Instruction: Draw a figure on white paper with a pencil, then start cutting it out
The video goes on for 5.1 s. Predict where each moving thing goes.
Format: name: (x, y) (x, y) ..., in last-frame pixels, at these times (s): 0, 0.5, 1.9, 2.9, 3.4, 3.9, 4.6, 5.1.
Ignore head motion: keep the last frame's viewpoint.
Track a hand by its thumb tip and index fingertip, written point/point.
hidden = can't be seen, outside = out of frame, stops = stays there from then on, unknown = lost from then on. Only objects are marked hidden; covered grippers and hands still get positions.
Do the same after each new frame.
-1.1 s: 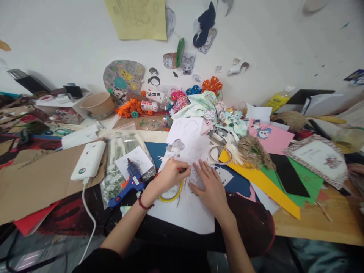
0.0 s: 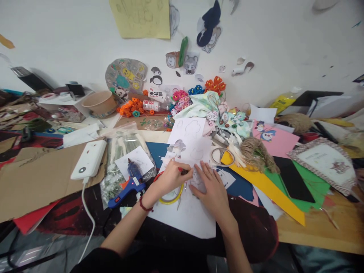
red and black pencil: (183, 171) (183, 173) (180, 169) (182, 172) (182, 171) (183, 170) (169, 162) (175, 210)
left hand: (193, 171)/(183, 179) (193, 173)/(183, 180) (190, 167)/(183, 178) (191, 169)/(180, 178) (191, 169)/(181, 177) (192, 168)/(183, 178) (182, 158)/(180, 166) (196, 209)/(193, 214)
right hand: (191, 184)/(195, 165) (191, 184)/(195, 165) (191, 184)/(195, 165) (191, 184)/(195, 165) (192, 184)/(195, 165) (193, 183)/(201, 160) (200, 180)/(210, 160) (205, 216)/(200, 207)

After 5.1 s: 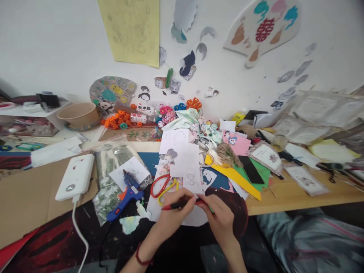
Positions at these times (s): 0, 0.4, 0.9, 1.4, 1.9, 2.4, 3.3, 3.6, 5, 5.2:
red and black pencil: (179, 204) (202, 251) (210, 263) (233, 200) (217, 178) (218, 176) (232, 177) (239, 190) (214, 189) (215, 189)
left hand: (196, 198)/(193, 204) (222, 255)/(214, 263) (228, 272)/outside (189, 194)/(189, 183) (201, 206)/(194, 186) (200, 212)/(205, 204) (213, 212)/(215, 202) (216, 212)/(216, 201) (190, 201)/(194, 191) (190, 201)/(194, 192)
right hand: (202, 203)/(197, 198) (221, 263)/outside outside/(224, 247) (225, 207)/(219, 206) (211, 187)/(206, 189) (213, 184)/(210, 186) (231, 179)/(235, 171) (232, 185)/(237, 182) (199, 177)/(200, 187) (200, 177)/(201, 188)

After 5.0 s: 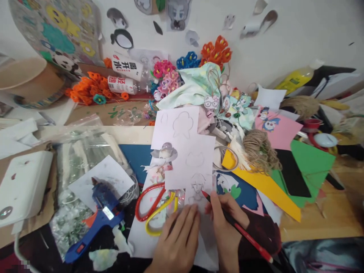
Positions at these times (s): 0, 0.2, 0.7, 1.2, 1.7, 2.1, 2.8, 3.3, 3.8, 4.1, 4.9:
red and black pencil: (236, 225) (238, 227) (240, 229) (242, 230) (240, 213) (234, 200) (233, 205) (248, 202) (229, 189) (224, 200) (231, 243)
left hand: (192, 232)/(200, 215) (192, 232)/(200, 215) (192, 232)/(199, 216) (192, 232)/(199, 217) (191, 232)/(200, 218) (190, 233)/(199, 218) (189, 231)/(199, 218) (191, 231)/(200, 217) (181, 261)/(198, 256) (165, 232)/(172, 221) (165, 216)/(166, 203)
right hand: (210, 194)/(211, 209) (212, 195)/(211, 212) (211, 199)/(212, 215) (213, 196)/(215, 209) (223, 189)/(227, 187) (222, 188)/(226, 194) (223, 191)/(228, 211) (245, 189)/(246, 203) (233, 207)/(226, 188) (236, 208)/(226, 189) (209, 174)/(208, 167)

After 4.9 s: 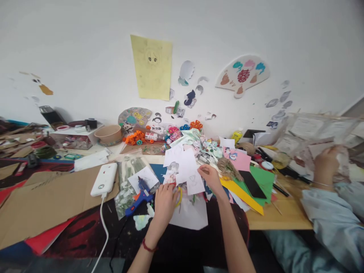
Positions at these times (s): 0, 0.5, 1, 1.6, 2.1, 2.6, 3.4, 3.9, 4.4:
red and black pencil: (205, 186) (202, 182) (202, 182) (202, 182) (202, 182) (202, 182) (203, 186) (218, 183) (221, 189)
white paper with pencil sketches: (184, 166) (191, 157) (190, 154) (191, 149) (194, 146) (193, 149) (180, 167) (186, 137) (178, 179)
left hand: (177, 190)/(177, 187) (176, 161)/(182, 161) (177, 151)/(181, 154) (179, 146)/(182, 151) (180, 147)/(182, 143) (181, 155)/(179, 151) (177, 176)/(172, 182) (177, 135)/(175, 139) (177, 177)/(173, 183)
right hand: (196, 167)/(197, 167) (204, 152)/(206, 153) (207, 147)/(208, 148) (205, 153)/(205, 143) (205, 150)/(206, 140) (202, 157)/(201, 148) (203, 186)/(205, 190) (217, 185)/(218, 187) (220, 192)/(221, 192)

